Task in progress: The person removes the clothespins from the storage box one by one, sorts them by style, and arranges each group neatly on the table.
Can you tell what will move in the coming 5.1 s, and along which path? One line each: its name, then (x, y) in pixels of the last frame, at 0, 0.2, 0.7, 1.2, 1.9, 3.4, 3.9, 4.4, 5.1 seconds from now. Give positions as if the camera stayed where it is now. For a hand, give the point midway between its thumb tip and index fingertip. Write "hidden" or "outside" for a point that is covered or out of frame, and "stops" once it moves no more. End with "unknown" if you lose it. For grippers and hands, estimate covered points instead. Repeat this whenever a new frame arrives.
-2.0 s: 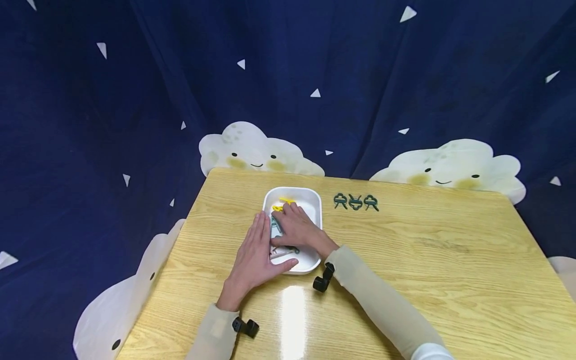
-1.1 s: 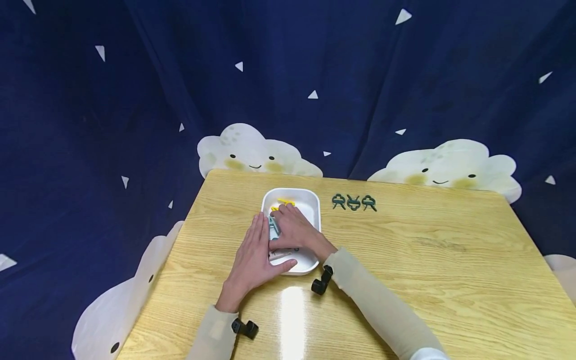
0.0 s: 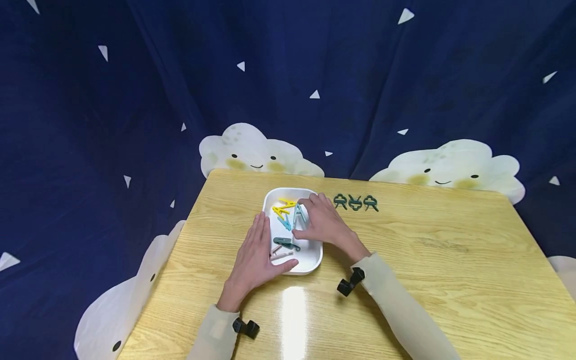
pale blue clothespin: (299, 216) (307, 210) (329, 209) (338, 216) (341, 217) hidden (340, 218) stops
right hand: (298, 217) (306, 214) (327, 211) (338, 218) (341, 220) (314, 218) (294, 238) (281, 254) (286, 254)

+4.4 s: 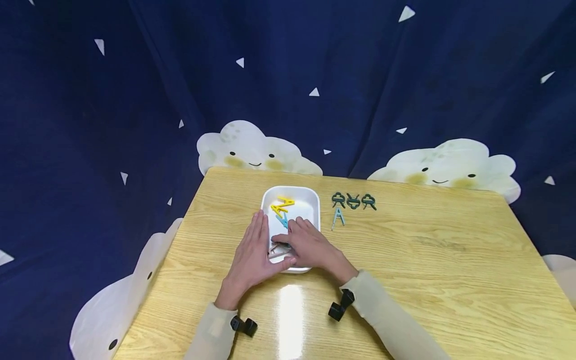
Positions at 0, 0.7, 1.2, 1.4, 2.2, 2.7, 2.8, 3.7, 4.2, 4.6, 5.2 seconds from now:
right hand: (279, 253) (284, 252) (284, 252) (288, 252) (279, 250) (279, 251) (280, 252) (281, 247) (283, 241) (287, 244) (282, 246)

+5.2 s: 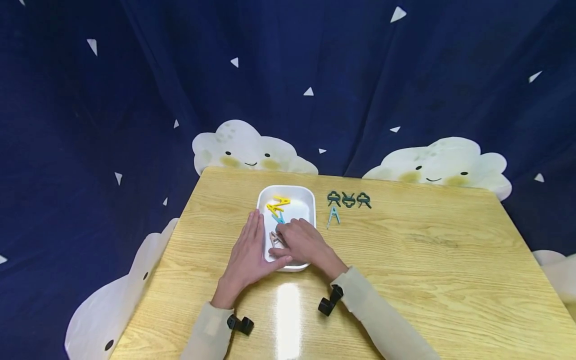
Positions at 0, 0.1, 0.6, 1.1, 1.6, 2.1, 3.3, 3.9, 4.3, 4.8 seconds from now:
pale pink clothespin: (275, 241) (276, 241) (276, 242) (276, 241) (275, 240) (277, 239) (309, 220) (332, 216) (343, 218) (350, 217)
right hand: (278, 245) (274, 245) (275, 247) (275, 246) (275, 246) (277, 246) (307, 224) (329, 219) (342, 220) (349, 222)

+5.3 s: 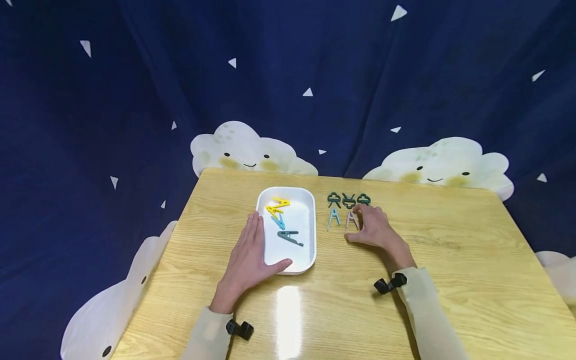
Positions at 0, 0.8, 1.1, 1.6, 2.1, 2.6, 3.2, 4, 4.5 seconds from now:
right hand: (352, 223) (325, 222) (303, 227) (295, 239) (284, 249) stops

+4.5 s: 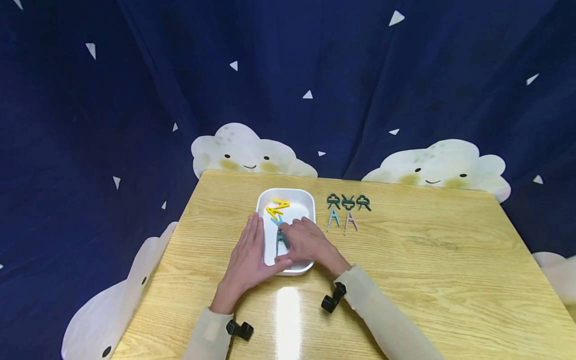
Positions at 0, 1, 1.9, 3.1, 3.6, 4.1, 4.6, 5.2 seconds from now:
dark teal clothespin: (281, 239) (308, 221) (347, 219) (367, 219) stops
right hand: (281, 245) (306, 226) (344, 221) (366, 222) (356, 218) (332, 218) (331, 220) (323, 210)

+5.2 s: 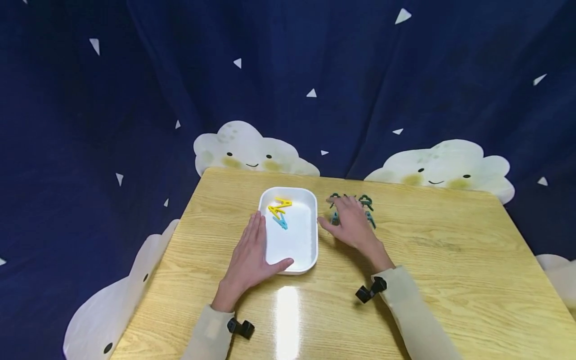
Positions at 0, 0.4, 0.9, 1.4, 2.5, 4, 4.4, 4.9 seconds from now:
bright blue clothespin: (281, 222) (281, 222) (280, 223) (281, 227) (281, 235) stops
right hand: (325, 210) (291, 221) (288, 226) (287, 225) (290, 240) (284, 242) (283, 240) (285, 238)

